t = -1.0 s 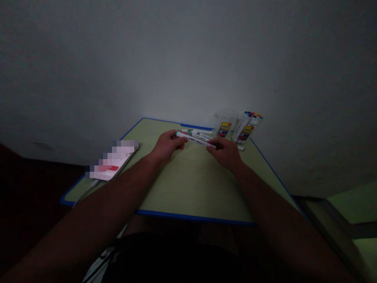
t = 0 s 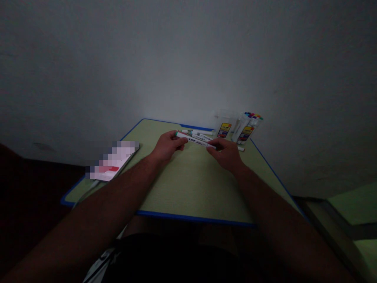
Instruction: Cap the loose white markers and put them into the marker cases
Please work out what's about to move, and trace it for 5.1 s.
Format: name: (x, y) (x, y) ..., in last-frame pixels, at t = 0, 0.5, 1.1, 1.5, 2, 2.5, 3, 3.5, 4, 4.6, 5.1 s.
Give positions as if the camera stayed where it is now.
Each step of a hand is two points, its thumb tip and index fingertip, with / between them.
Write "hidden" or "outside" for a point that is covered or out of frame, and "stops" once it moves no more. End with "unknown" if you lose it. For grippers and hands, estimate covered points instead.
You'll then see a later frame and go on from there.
white marker with light green end: (196, 140) (196, 140) (196, 140) (196, 141) (188, 147) (186, 154) (201, 145) (203, 139) (205, 139) (245, 127) (283, 108)
left hand: (188, 140)/(187, 137) (188, 140)/(186, 138) (188, 140)/(185, 139) (189, 140)/(186, 138) (187, 134)/(184, 136) (194, 149)/(197, 150) (193, 150)/(195, 149) (187, 140)/(187, 141) (188, 140)/(187, 144) (189, 154)/(189, 152) (189, 153)/(189, 153)
right hand: (208, 147)/(207, 145) (208, 147)/(207, 144) (208, 147)/(207, 145) (208, 147)/(207, 145) (207, 147)/(206, 146) (206, 145)/(205, 142) (214, 140)/(215, 139) (221, 133)/(222, 138) (220, 137)/(222, 134) (264, 120)/(270, 121) (309, 100)/(318, 94)

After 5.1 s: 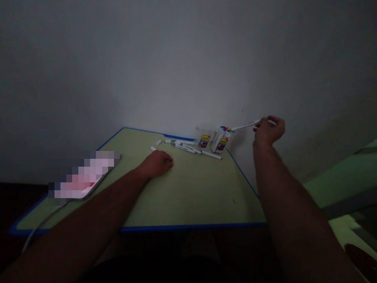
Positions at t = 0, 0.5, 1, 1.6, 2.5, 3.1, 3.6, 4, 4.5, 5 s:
white marker with light green end: (248, 125) (237, 124) (226, 138) hidden hidden hidden hidden hidden hidden hidden
white marker with gray tip: (211, 155) (211, 155) (211, 155) (211, 155) (211, 155) (209, 156) (203, 157) (198, 160) stops
left hand: (173, 163)/(173, 163) (173, 164)/(173, 163) (173, 163)/(172, 162) (173, 163)/(172, 161) (171, 163)/(171, 162) (171, 163)/(171, 162) (171, 164)/(171, 162) (171, 163)/(171, 162) (151, 147)/(152, 146) (150, 150)/(152, 147)
right hand: (264, 120)/(269, 117) (241, 117)/(243, 114) (232, 128)/(232, 128) (237, 127)/(235, 128) (210, 151)/(210, 150) (211, 157)/(209, 156) (203, 158)/(202, 157) (202, 151)/(201, 152) (211, 146)/(210, 152) (208, 150)/(208, 150)

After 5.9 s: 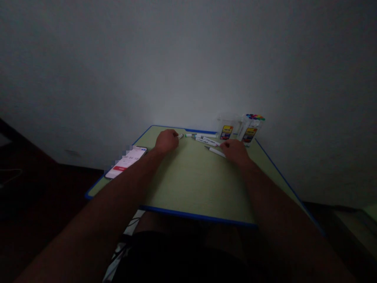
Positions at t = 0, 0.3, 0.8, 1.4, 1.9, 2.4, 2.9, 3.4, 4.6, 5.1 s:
white marker cap: (181, 136) (181, 136) hidden hidden (180, 144) stops
left hand: (176, 138)/(178, 137) (182, 138)/(182, 135) (186, 141)/(186, 141) (190, 142)/(192, 139) (189, 144)/(188, 140) (189, 146)/(189, 141) (189, 146)/(188, 142) (186, 144)/(188, 140) stops
right hand: (222, 145)/(221, 147) (221, 144)/(221, 147) (221, 143)/(220, 146) (220, 145)/(220, 144) (223, 143)/(221, 143) (223, 143)/(222, 142) (224, 144)/(221, 142) (219, 148)/(222, 149) (218, 152)/(218, 151) (215, 149)/(214, 145)

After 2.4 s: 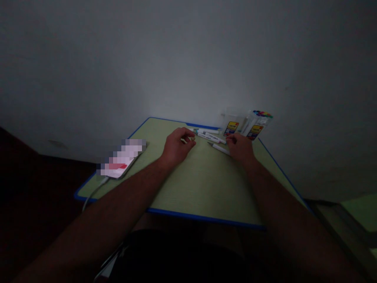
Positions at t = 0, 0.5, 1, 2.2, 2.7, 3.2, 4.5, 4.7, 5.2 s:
white marker with gray tip: (222, 149) (222, 149) (222, 149) (221, 148) (220, 143) (219, 143) (219, 140) (221, 140) (223, 141)
white marker cap: (184, 141) (183, 141) (182, 140) (181, 140) (181, 140) (181, 140) (190, 136) stops
right hand: (227, 139)/(226, 139) (228, 141)/(225, 139) (223, 145)/(225, 146) (222, 149)/(221, 148) (219, 145)/(218, 142) (218, 145)/(217, 142) (218, 140)/(216, 135) (220, 137)/(219, 131) (222, 136)/(219, 133)

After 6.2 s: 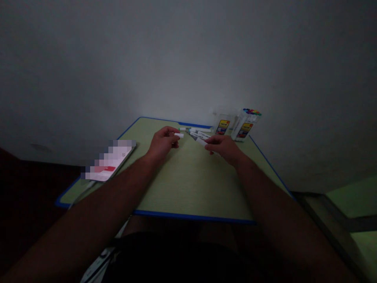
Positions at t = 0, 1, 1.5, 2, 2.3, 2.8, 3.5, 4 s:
white marker with gray tip: (206, 145) (204, 148) (205, 144) (206, 144) (205, 144) (204, 146) (205, 139) (200, 138)
white marker cap: (179, 135) (188, 142) (182, 136) (179, 134) (185, 139) (188, 143) (186, 141) (181, 138)
left hand: (180, 137)/(178, 133) (187, 144)/(187, 140) (182, 138)/(181, 136) (179, 137)/(179, 135) (184, 141)/(184, 138) (187, 144)/(186, 141) (186, 144)/(186, 140) (183, 141)/(183, 138)
right hand: (204, 147)/(204, 144) (202, 151)/(201, 147) (204, 146)/(205, 143) (205, 143)/(206, 146) (204, 144)/(205, 146) (203, 147)/(203, 145) (207, 141)/(212, 136) (209, 139)/(208, 134)

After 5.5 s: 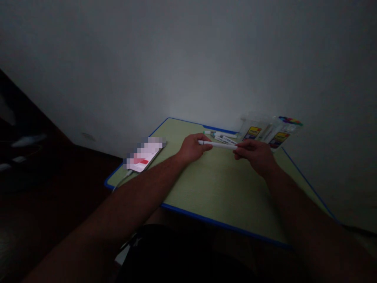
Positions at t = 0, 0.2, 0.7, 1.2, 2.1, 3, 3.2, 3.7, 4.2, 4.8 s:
white marker with gray tip: (220, 145) (220, 144) (225, 141) (225, 141) (243, 143) (229, 140) (228, 140) (240, 137) (281, 106) (261, 113)
white marker cap: (202, 142) (203, 142) (209, 138) (207, 137) (226, 150) (213, 142) (212, 142) (222, 139) (260, 108) hidden
left hand: (212, 147)/(210, 145) (212, 147)/(210, 145) (211, 142)/(208, 138) (208, 140)/(207, 136) (216, 148)/(215, 142) (210, 147)/(209, 142) (210, 146)/(209, 141) (208, 151)/(207, 145) (207, 154)/(207, 151) (207, 153)/(206, 150)
right hand: (234, 149)/(236, 147) (234, 149)/(236, 146) (239, 145)/(242, 143) (237, 147)/(239, 141) (234, 146)/(238, 144) (244, 140)/(245, 138) (247, 138)/(246, 136) (259, 134)/(260, 132) (315, 97)/(315, 102) (269, 104)/(270, 105)

